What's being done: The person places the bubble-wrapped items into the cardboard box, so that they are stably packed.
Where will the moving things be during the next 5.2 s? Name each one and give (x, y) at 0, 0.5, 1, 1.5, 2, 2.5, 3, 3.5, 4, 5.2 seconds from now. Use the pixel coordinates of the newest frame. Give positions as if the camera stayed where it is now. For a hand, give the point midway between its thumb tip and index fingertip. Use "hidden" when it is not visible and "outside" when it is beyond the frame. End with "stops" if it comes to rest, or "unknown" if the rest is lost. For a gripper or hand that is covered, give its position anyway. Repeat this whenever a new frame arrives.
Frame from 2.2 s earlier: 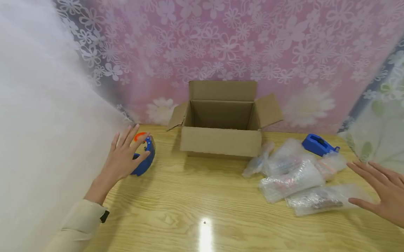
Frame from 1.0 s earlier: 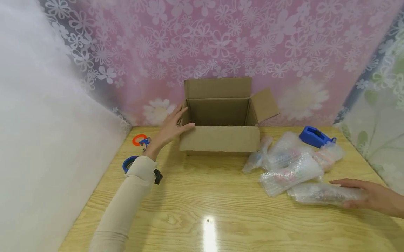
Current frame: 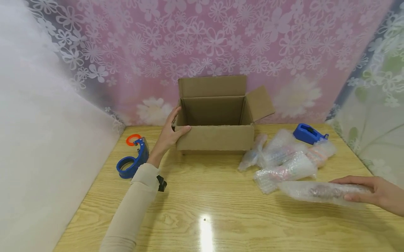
flat bubble-wrapped dark brown item: (325, 193) (312, 162) (290, 134) (255, 112) (228, 109) (214, 116) hidden hidden hidden hidden
right hand: (339, 185) (328, 160) (307, 133) (274, 112) (245, 108) (230, 113) (222, 118) (230, 117) (255, 124) (297, 155)

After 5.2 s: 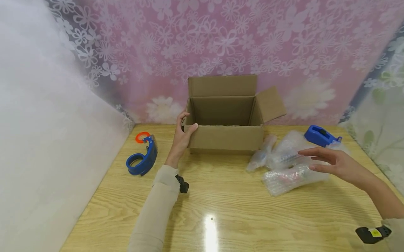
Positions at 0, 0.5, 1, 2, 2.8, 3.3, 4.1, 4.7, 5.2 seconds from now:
bubble-wrapped pink and green tube: (295, 178) (295, 178) (296, 178) (296, 182) (295, 163) (291, 146) (263, 121) (239, 110) (225, 114)
right hand: (308, 157) (310, 168) (307, 176) (308, 175) (312, 159) (310, 144) (283, 118) (254, 109) (240, 113)

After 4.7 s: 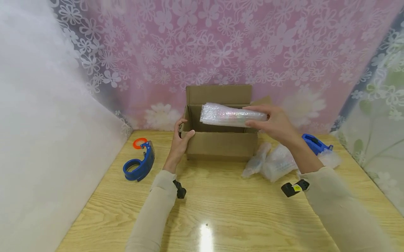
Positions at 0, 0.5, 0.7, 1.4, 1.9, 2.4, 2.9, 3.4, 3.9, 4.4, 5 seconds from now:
bubble-wrapped pink and green tube: (234, 116) (221, 121) (219, 124) (217, 126) hidden hidden hidden hidden hidden hidden hidden
right hand: (248, 116) (235, 119) (232, 122) (229, 125) (229, 125) (234, 123) (256, 123) (277, 136) (291, 152) (294, 161) (293, 164)

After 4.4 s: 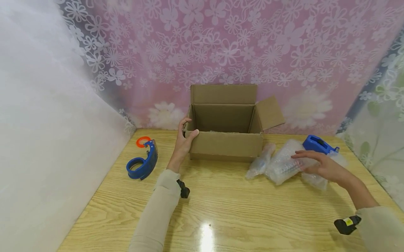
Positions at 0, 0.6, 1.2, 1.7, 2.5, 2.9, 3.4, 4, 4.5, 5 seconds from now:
bubble-wrapped blue and pink cylinder: (290, 167) (291, 167) (292, 166) (288, 160) (278, 150) (274, 137) (253, 125) (232, 121) (223, 123) (222, 122)
right hand: (299, 162) (299, 166) (300, 163) (297, 159) (289, 148) (286, 136) (263, 124) (242, 120) (234, 121) (233, 121)

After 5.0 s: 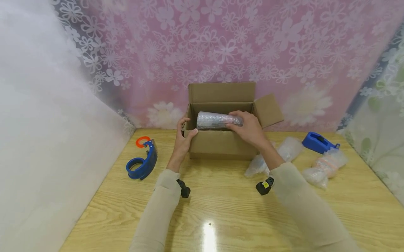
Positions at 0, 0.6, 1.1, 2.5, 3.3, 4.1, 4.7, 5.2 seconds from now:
bubble-wrapped blue and pink cylinder: (220, 121) (219, 122) (218, 124) (220, 130) stops
bubble-wrapped bottle with orange label: (326, 167) (326, 167) (326, 167) (326, 167) (326, 167) (326, 167) (326, 167) (318, 170)
right hand: (232, 120) (230, 121) (230, 121) (254, 117) (306, 123) (329, 144) (326, 154) (328, 162)

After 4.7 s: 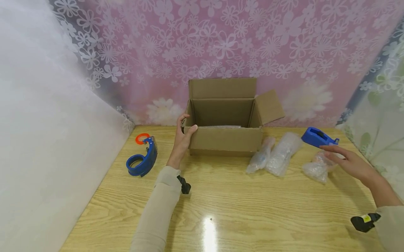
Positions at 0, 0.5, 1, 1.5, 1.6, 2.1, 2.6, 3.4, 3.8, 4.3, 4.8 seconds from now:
bubble-wrapped bottle with orange label: (324, 164) (324, 166) (325, 164) (324, 164) (324, 163) (323, 162) (325, 156) (324, 135) (328, 120) (313, 106) (274, 109)
right hand: (326, 150) (328, 158) (330, 164) (327, 161) (326, 161) (327, 162) (332, 155) (332, 131) (336, 118) (320, 104) (278, 108)

